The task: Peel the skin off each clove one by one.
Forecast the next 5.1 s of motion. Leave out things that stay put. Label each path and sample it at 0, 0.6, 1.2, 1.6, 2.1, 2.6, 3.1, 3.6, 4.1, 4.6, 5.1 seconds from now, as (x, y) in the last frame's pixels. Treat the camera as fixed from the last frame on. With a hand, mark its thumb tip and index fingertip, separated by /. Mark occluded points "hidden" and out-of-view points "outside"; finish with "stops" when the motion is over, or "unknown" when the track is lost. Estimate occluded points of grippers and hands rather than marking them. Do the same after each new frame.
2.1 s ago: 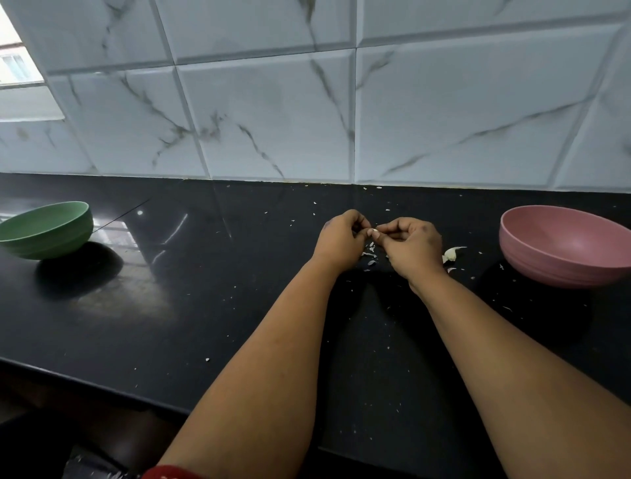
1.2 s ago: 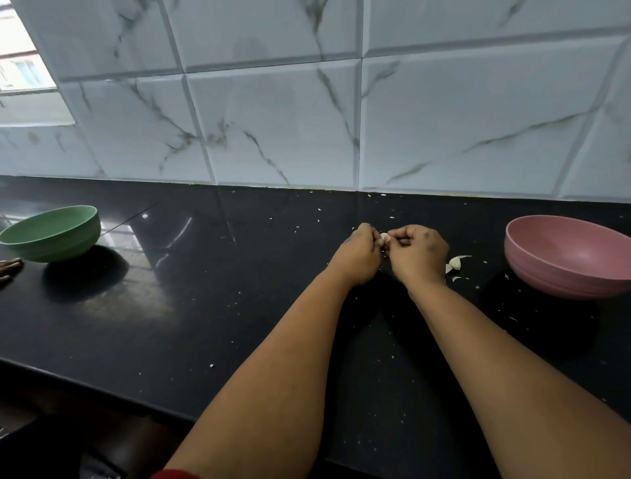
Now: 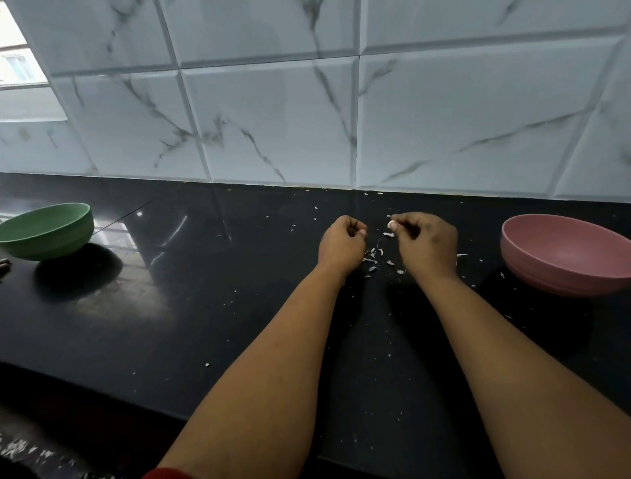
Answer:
garlic clove: (362, 232) (374, 235) (386, 233) (382, 230) (372, 237) (373, 238) (379, 231) (378, 230) (376, 230) stops
left hand: (362, 230)/(366, 230) (373, 231)/(368, 232) (383, 233)/(383, 235) (376, 230)/(380, 233) (371, 241)/(384, 245) (363, 236)/(363, 237) (374, 229)/(377, 229) (375, 230)/(374, 228) (375, 231)/(373, 231) (374, 229)/(375, 230) (375, 239)/(378, 234)
right hand: (394, 222)/(394, 216) (401, 245)/(396, 245) (391, 231)/(387, 226) (382, 232)/(379, 227) (375, 238)/(374, 233) (377, 237)/(375, 235) (380, 233)/(378, 224) (378, 233)/(377, 224) (380, 230)/(373, 226) (377, 233)/(378, 230) (380, 235)/(380, 229)

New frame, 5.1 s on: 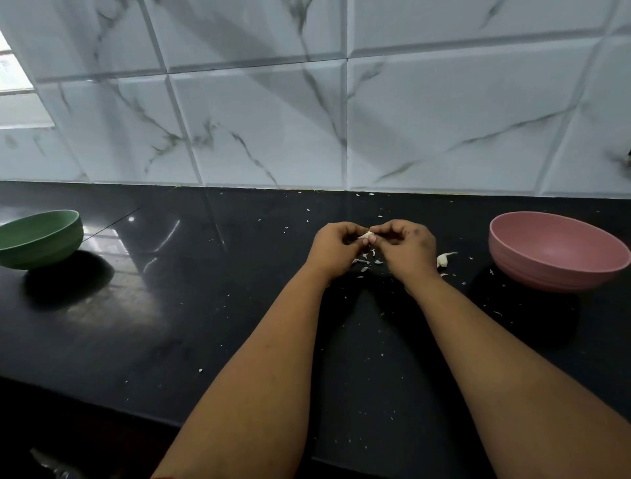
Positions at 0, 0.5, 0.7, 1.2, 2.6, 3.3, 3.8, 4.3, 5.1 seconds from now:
garlic clove: (367, 236) (371, 230) (371, 229) (370, 229) (354, 225) (365, 232) (369, 234) stops
left hand: (366, 240)/(369, 235) (370, 235)/(372, 229) (372, 233)/(374, 230) (369, 235)/(373, 230) (349, 234)/(355, 227) (356, 232)/(365, 231) (369, 237)/(371, 238) (370, 239)/(373, 238) (371, 240)/(377, 238)
right hand: (372, 236)/(371, 230) (377, 229)/(377, 226) (378, 229)/(378, 226) (373, 231)/(376, 226) (380, 234)/(387, 236) (382, 232)/(377, 222) (370, 236)/(375, 233) stops

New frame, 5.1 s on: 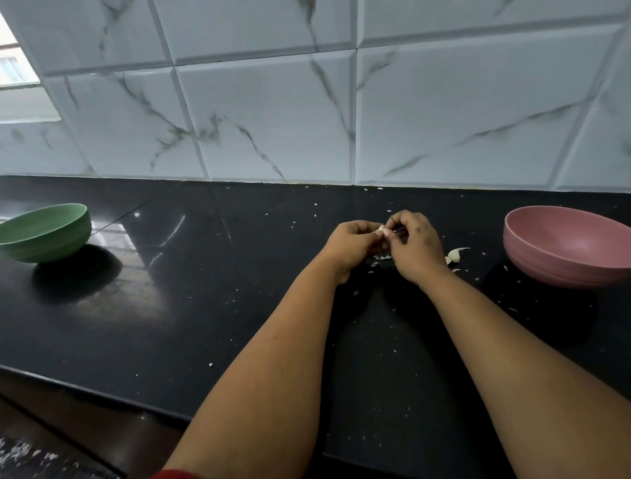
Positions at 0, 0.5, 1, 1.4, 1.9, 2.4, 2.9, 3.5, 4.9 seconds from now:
garlic clove: (382, 231) (357, 220) (365, 226) (379, 234) (382, 232) (385, 228) (430, 220) (425, 223) (434, 223)
left hand: (381, 235)/(387, 232) (356, 224)/(365, 216) (358, 232)/(369, 223) (369, 235)/(377, 226) (377, 230)/(378, 233) (377, 230)/(380, 232) (422, 222)/(422, 225) (418, 224)/(419, 230) (405, 221)/(400, 243)
right hand: (386, 230)/(386, 230) (394, 222)/(396, 223) (393, 228)/(392, 224) (383, 233)/(379, 220) (382, 227)/(381, 221) (384, 231)/(386, 221) (429, 224)/(429, 213) (422, 227)/(423, 217) (435, 225)/(437, 213)

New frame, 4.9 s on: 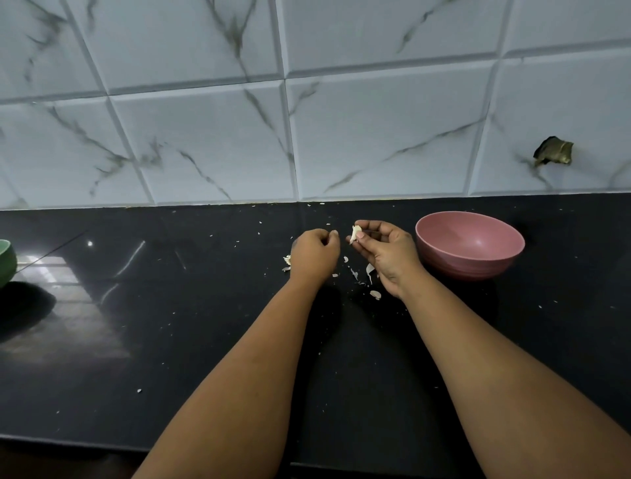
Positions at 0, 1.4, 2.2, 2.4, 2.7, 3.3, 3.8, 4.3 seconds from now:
left hand: (332, 233)/(330, 253) (341, 236)/(345, 239) (342, 237)/(345, 240) (341, 239)/(343, 242) (341, 235)/(344, 238) (350, 237)/(352, 239) (345, 231)/(348, 238) (353, 233)/(351, 237)

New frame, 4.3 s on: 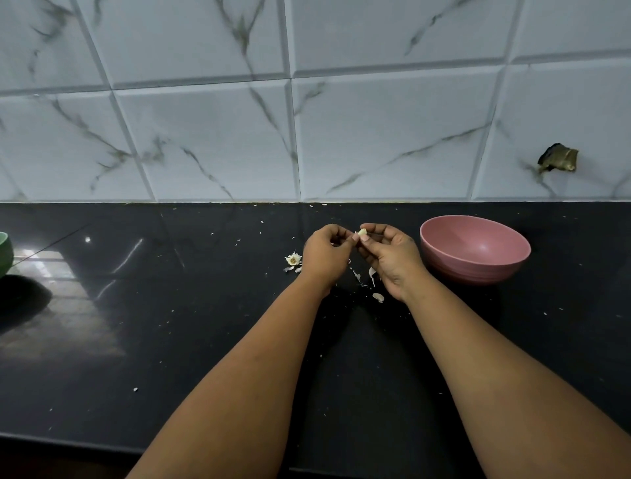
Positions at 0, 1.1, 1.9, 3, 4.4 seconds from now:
garlic clove: (361, 234) (346, 234) (357, 236) (357, 243) (349, 239)
left hand: (357, 234)/(355, 239) (335, 229)/(340, 232) (343, 251)/(341, 251) (355, 242)/(355, 238) (340, 237)/(345, 237)
right hand: (359, 236)/(360, 227) (346, 245)/(351, 235) (362, 232)/(356, 228) (358, 241)/(357, 235) (347, 247)/(349, 236)

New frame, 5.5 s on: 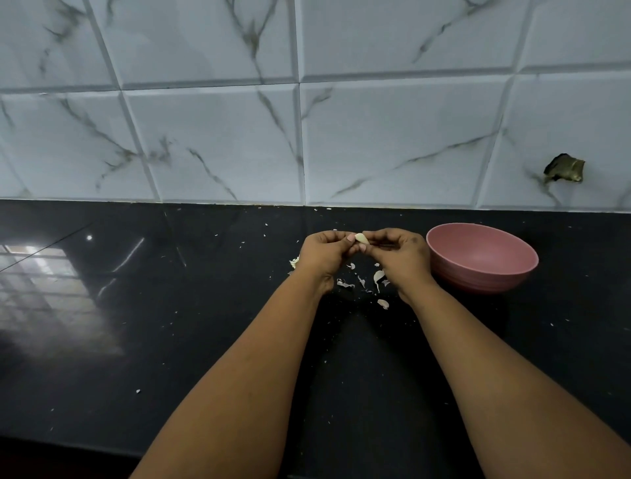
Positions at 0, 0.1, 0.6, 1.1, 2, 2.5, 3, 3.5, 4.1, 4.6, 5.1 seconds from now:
left hand: (353, 239)/(358, 240) (353, 238)/(356, 240) (357, 236)/(359, 237) (354, 236)/(359, 244) (362, 238)/(355, 245) (354, 239)/(360, 243) (348, 234)/(349, 240) (344, 257)/(340, 256) (361, 241)/(355, 241) (348, 239)/(351, 243) (344, 237)/(349, 240)
right hand: (357, 246)/(363, 235) (357, 244)/(361, 234) (358, 245)/(360, 236) (355, 243)/(351, 228) (368, 238)/(362, 229) (364, 238)/(362, 230) (365, 235)/(358, 230) (366, 236)/(362, 230) (365, 238)/(361, 237) (360, 241)/(358, 239) (360, 241)/(357, 235)

